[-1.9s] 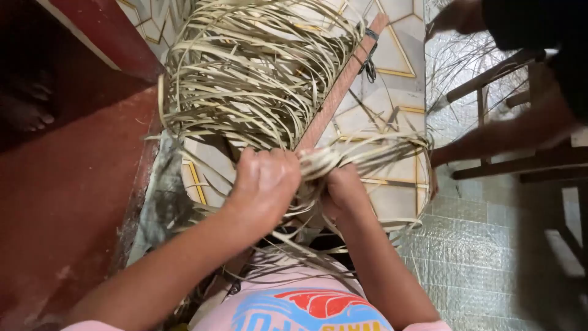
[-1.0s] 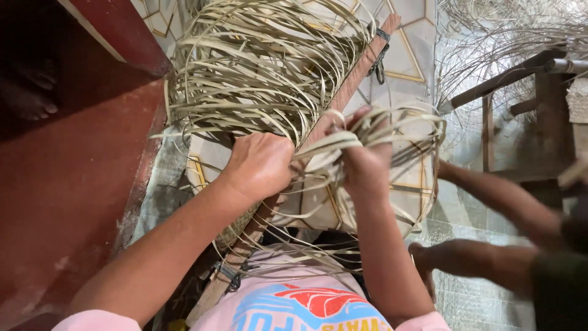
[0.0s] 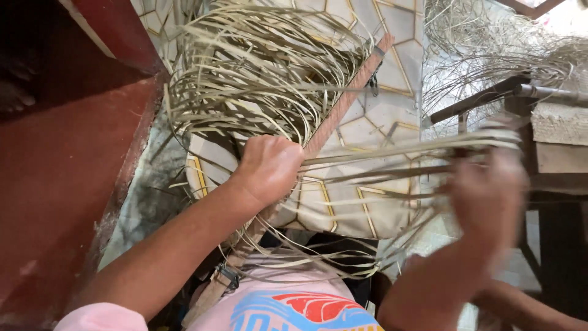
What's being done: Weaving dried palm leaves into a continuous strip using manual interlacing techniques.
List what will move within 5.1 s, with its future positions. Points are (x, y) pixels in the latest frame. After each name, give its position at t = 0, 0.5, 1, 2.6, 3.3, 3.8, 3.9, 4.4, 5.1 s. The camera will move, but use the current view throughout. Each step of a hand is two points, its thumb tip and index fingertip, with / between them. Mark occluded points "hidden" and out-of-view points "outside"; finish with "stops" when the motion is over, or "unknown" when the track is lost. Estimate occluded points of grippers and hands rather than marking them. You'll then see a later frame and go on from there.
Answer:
dried palm leaf strips: (276, 110) (275, 89) (267, 112) (264, 124) (265, 121) (282, 119) (283, 120) (274, 116) (272, 116)
left hand: (270, 160)/(281, 175) (317, 131)/(304, 133) (248, 55)/(247, 60) (259, 193)/(249, 192) (298, 208)/(321, 186) (298, 262)/(305, 264) (275, 312)/(263, 317) (287, 190)/(282, 188) (215, 139)/(211, 145)
right hand: (464, 171)/(466, 170) (322, 175)/(317, 168) (315, 196)/(315, 188) (304, 169)/(296, 164) (283, 141)/(286, 148) outside/(585, 178) (531, 152)/(551, 142) (290, 168)/(287, 160) (296, 175)/(292, 170)

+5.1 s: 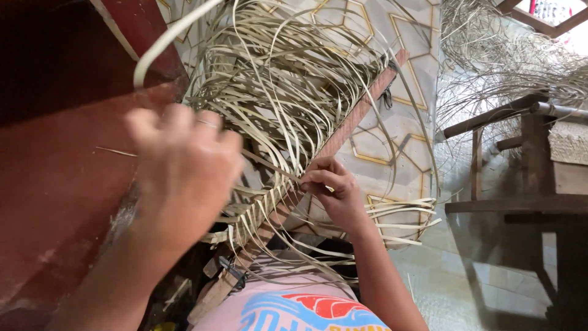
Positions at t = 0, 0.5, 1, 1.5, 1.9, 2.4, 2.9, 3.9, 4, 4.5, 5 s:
dried palm leaf strips: (285, 129) (282, 129) (285, 125) (279, 119) (282, 124) (282, 120) (277, 118) (281, 124) (280, 126) (287, 129) (289, 137)
left hand: (229, 148)/(225, 154) (262, 192)/(266, 188) (253, 187)/(268, 191) (251, 201)/(274, 208) (240, 190)/(252, 206) (257, 198)/(267, 206) (250, 208)/(270, 212) (263, 196)/(252, 211) (266, 199)/(256, 211) (281, 200)/(268, 213) (278, 199)/(271, 208)
right hand: (304, 186)/(301, 181) (286, 185)/(282, 179) (311, 157)/(310, 163) (289, 153)/(281, 142) (375, 124)/(387, 101) (308, 175)/(309, 186) (293, 153)/(292, 157) (291, 184)/(286, 181) (276, 183)/(274, 181) (292, 271)/(304, 263) (285, 215)/(285, 211)

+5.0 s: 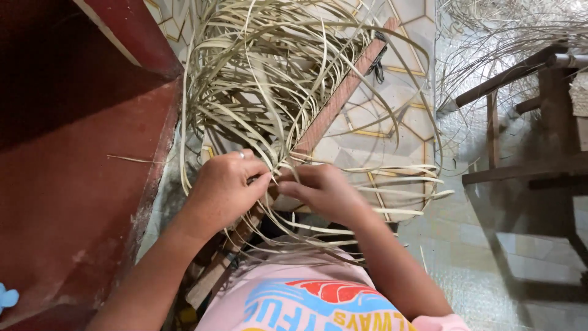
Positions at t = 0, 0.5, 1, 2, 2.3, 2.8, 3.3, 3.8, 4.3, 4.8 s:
dried palm leaf strips: (274, 112) (278, 114) (274, 110) (274, 100) (276, 104) (282, 103) (283, 101) (281, 104) (282, 103) (284, 100)
left hand: (268, 173)/(263, 183) (264, 175)/(260, 183) (243, 163)/(252, 171) (269, 167)/(270, 164) (268, 167)/(269, 166) (269, 168)/(263, 173) (276, 166)/(269, 169) (273, 167)/(271, 166) (275, 164)/(267, 170) (278, 163)/(266, 170)
right hand: (278, 189)/(279, 186) (278, 187)/(281, 168) (270, 188)/(274, 185) (278, 152)/(279, 147) (295, 151)/(301, 150) (300, 168)/(309, 168) (325, 139)/(334, 141) (287, 133)/(290, 135) (277, 143)/(285, 147) (310, 196)/(316, 179)

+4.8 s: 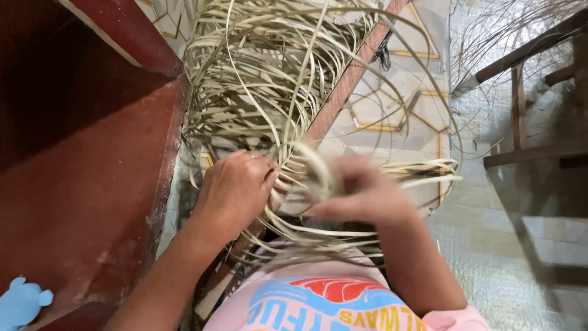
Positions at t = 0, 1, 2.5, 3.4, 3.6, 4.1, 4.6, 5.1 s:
left hand: (277, 174)/(264, 181) (266, 165)/(270, 170) (277, 160)/(279, 165) (270, 170)/(265, 173) (278, 163)/(273, 168) (269, 154)/(277, 165) (281, 163)/(285, 161) (279, 152)/(274, 153)
right hand: (309, 215)/(314, 196) (348, 128)/(357, 115) (302, 150)/(313, 153) (288, 142)/(298, 138) (302, 190)/(307, 178) (288, 170)/(302, 163) (313, 149)/(310, 148) (292, 146)/(297, 139)

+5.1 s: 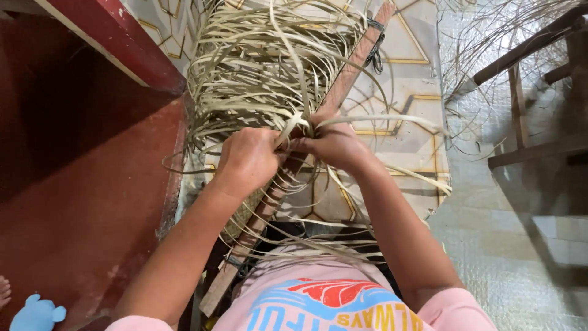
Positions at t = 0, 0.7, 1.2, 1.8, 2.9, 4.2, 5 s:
dried palm leaf strips: (277, 109) (281, 106) (289, 107) (285, 106) (281, 105) (282, 103) (301, 104)
left hand: (277, 155)/(273, 157) (285, 159)/(276, 163) (286, 153)/(279, 164) (294, 153)/(291, 155) (278, 152)/(279, 160) (283, 151)/(281, 158) (265, 40)/(290, 52)
right hand: (289, 149)/(294, 142) (321, 110)/(323, 103) (323, 158)/(322, 140) (317, 140)/(316, 127) (306, 141)/(311, 151) (373, 190)/(388, 145) (358, 158)/(349, 159)

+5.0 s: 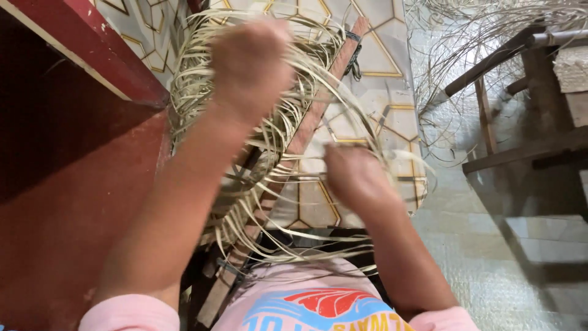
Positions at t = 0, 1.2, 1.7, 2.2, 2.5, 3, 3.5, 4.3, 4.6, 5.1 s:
dried palm leaf strips: (285, 115) (268, 113) (256, 116) (253, 117) (253, 116) (255, 120) (251, 119) (251, 112) stops
left hand: (250, 56)/(274, 67) (326, 168)/(322, 147) (256, 173)/(255, 169) (235, 172)/(239, 178) (234, 174)/(237, 179) (184, 198)/(193, 215) (237, 194)/(241, 177) (244, 149)/(242, 145) (244, 132)/(246, 138) (284, 181)/(297, 164)
right hand: (340, 165)/(331, 167) (344, 141)/(332, 135) (291, 153)/(280, 110) (283, 155)/(282, 135) (280, 159)/(278, 150) (278, 154)/(277, 154) (281, 152)/(278, 147) (275, 147)/(269, 140) (269, 150)/(261, 141) (325, 149)/(334, 143)

